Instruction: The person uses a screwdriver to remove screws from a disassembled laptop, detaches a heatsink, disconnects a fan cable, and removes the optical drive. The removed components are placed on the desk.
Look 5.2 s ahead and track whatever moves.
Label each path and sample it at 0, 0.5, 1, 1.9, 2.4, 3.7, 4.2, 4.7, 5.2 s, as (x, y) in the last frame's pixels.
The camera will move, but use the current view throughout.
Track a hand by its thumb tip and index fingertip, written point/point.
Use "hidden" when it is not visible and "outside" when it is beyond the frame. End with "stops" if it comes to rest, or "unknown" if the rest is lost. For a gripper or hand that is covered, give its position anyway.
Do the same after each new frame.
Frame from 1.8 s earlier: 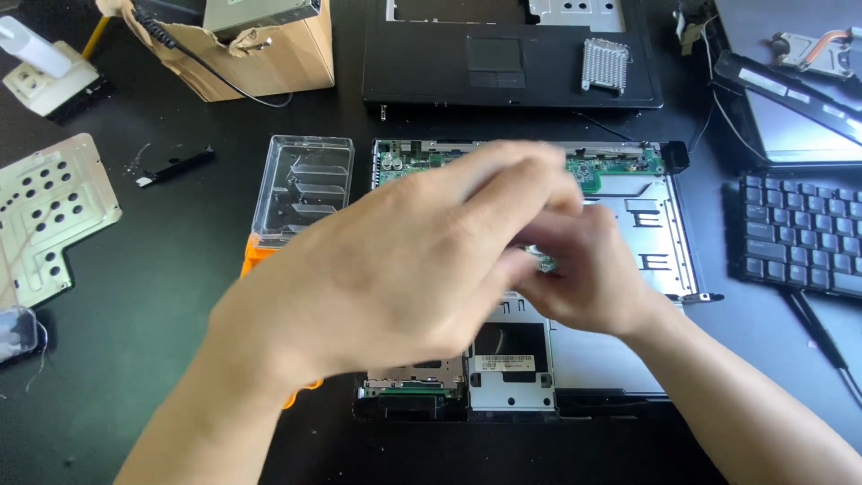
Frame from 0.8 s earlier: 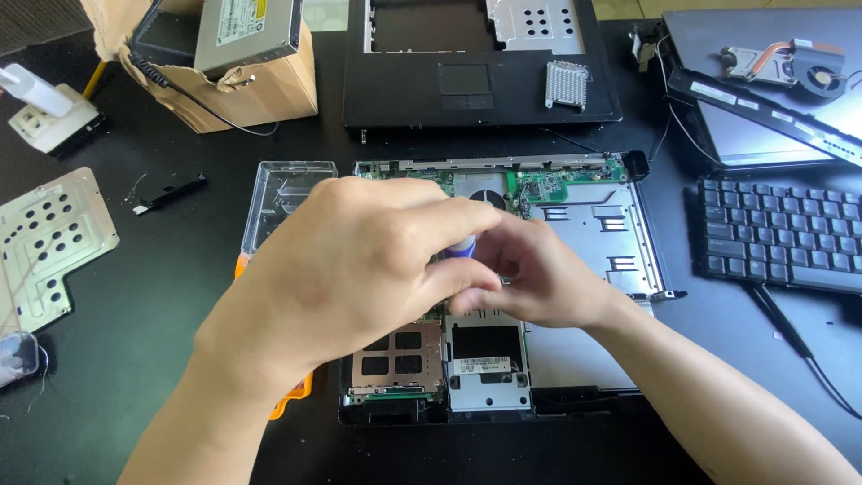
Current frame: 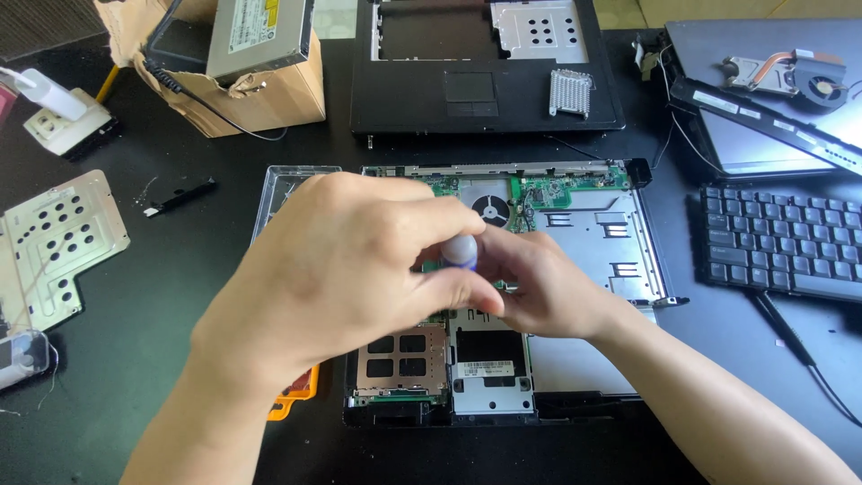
blue screwdriver with grey cap: (459, 253) (472, 246) (455, 264) (451, 269) (465, 267) (563, 274) (553, 266) stops
left hand: (497, 296)/(448, 261) (513, 286)/(449, 251) (486, 281)/(469, 226) (479, 285)/(487, 248) (453, 295)/(514, 242) (582, 295)/(628, 251) (575, 287)/(615, 241) stops
right hand: (458, 304)/(446, 263) (462, 305)/(469, 264) (469, 319)/(451, 273) (438, 393)/(470, 279) (452, 307)/(457, 288) (553, 305)/(569, 288) (543, 295)/(560, 278) stops

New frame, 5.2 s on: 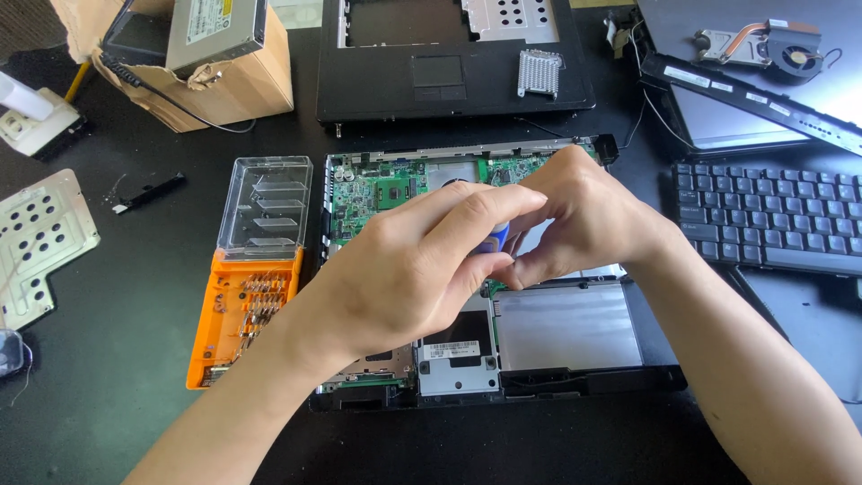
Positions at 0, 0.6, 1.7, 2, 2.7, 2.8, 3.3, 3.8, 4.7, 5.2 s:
blue screwdriver with grey cap: (493, 238) (496, 237) (495, 230) (497, 224) (489, 211) (490, 216) (481, 224) (486, 216) (500, 238) (491, 251)
left hand: (506, 258)/(535, 205) (504, 254)/(534, 198) (503, 246)/(536, 180) (505, 231)/(529, 168) (497, 237)/(514, 153) (488, 221)/(515, 173) (500, 247)/(527, 199) (513, 239)/(519, 181) (528, 271)/(520, 218) (509, 270)/(540, 220)
right hand: (490, 266)/(508, 255) (494, 272)/(505, 252) (502, 259)/(507, 249) (499, 264)/(491, 240) (494, 255)/(467, 230) (503, 259)/(485, 243) (498, 261)/(487, 255) (492, 262)/(468, 244) (511, 304)/(485, 251) (507, 278)/(488, 273)

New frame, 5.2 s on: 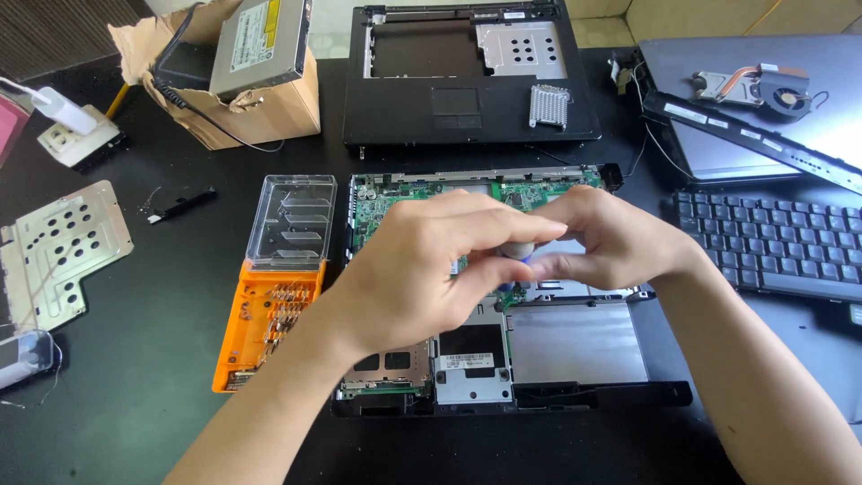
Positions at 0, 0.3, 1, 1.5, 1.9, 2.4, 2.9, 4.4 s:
blue screwdriver with grey cap: (515, 256) (509, 246) (498, 253) (520, 255) (528, 233) (594, 180) (635, 161) (461, 253)
left hand: (532, 271)/(560, 229) (548, 279)/(542, 213) (554, 289)/(545, 198) (563, 294)/(501, 253) (564, 270)/(494, 231) (505, 300)/(507, 259) (290, 220)/(317, 216) (458, 278)/(485, 246)
right hand: (528, 280)/(508, 278) (508, 294)/(497, 251) (505, 311)/(485, 246) (505, 306)/(494, 270) (515, 286)/(509, 263) (545, 240)/(536, 198) (564, 213)/(560, 181) (442, 297)/(442, 274)

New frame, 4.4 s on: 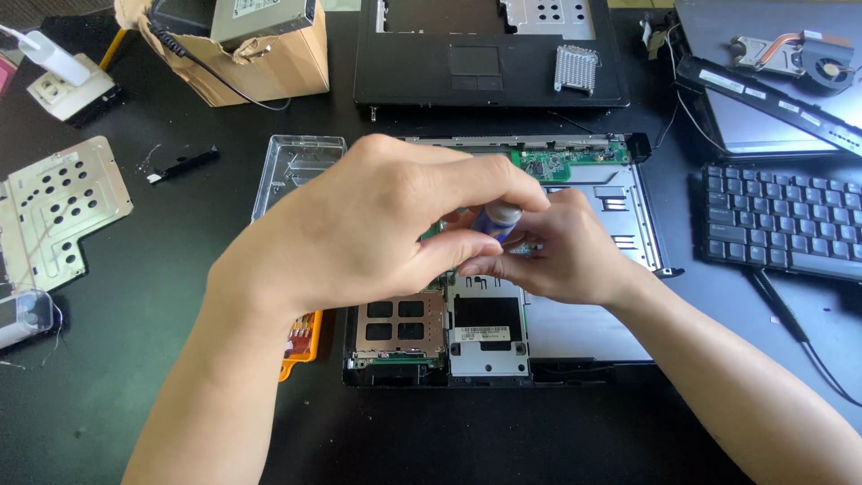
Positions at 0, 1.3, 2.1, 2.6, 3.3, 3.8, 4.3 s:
blue screwdriver with grey cap: (496, 224) (481, 227) (483, 228) (466, 217) (454, 233) (403, 218) (251, 193)
left hand: (497, 250)/(534, 215) (486, 258)/(508, 228) (485, 257)/(507, 232) (525, 268)/(434, 199) (496, 279)/(514, 213) (414, 217)/(425, 200) (273, 161)/(256, 150)
right hand: (468, 271)/(468, 247) (466, 275)/(473, 248) (465, 272)/(479, 258) (456, 266)/(474, 248) (468, 265)/(452, 256) (473, 285)/(440, 254) (381, 270)/(390, 267)

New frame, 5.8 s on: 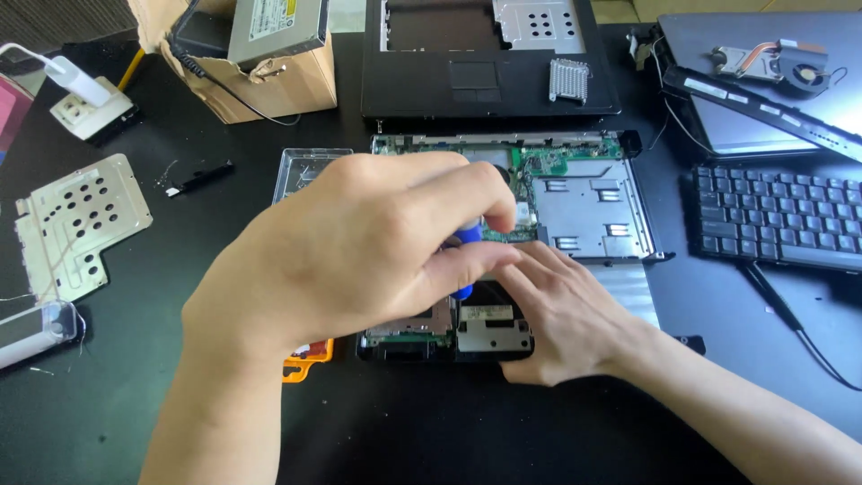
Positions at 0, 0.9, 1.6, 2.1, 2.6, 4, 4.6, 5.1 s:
blue screwdriver with grey cap: (466, 256) (489, 238) (469, 239) (471, 244) (472, 248) (479, 267) (456, 258) hidden
left hand: (504, 254)/(482, 229) (504, 248)/(478, 231) (478, 237)/(462, 225) (478, 250)/(456, 240) (483, 261)/(448, 248) (484, 289)/(468, 266) (443, 246)/(434, 263) (438, 251)/(470, 242)
right hand: (504, 364)/(483, 268) (463, 320)/(479, 266) (469, 269)/(503, 268) (468, 277)/(499, 275) (471, 280)/(490, 277) (481, 290)/(486, 292) (471, 337)/(478, 278) (462, 309)/(442, 247)

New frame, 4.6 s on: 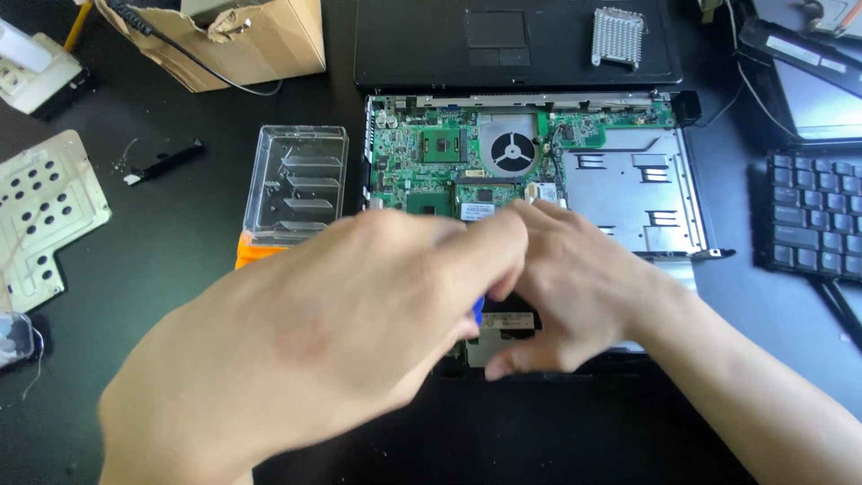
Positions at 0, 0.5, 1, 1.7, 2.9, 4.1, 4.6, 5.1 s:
blue screwdriver with grey cap: (477, 310) hidden hidden hidden (512, 325) (498, 333) (521, 371) (519, 380)
left hand: (459, 292)/(445, 315) (451, 296)/(496, 284) (455, 314)/(502, 288) (457, 351)/(503, 306) (521, 319)/(557, 298) (564, 392)/(479, 356) (548, 394)/(624, 384) (543, 417)/(633, 442)
right hand: (489, 379)/(498, 299) (479, 345)/(453, 263) (497, 339)/(451, 266) (483, 330)/(446, 260) (513, 380)/(493, 339) (475, 431)/(441, 307) (518, 412)/(480, 363) (516, 401)/(463, 349)

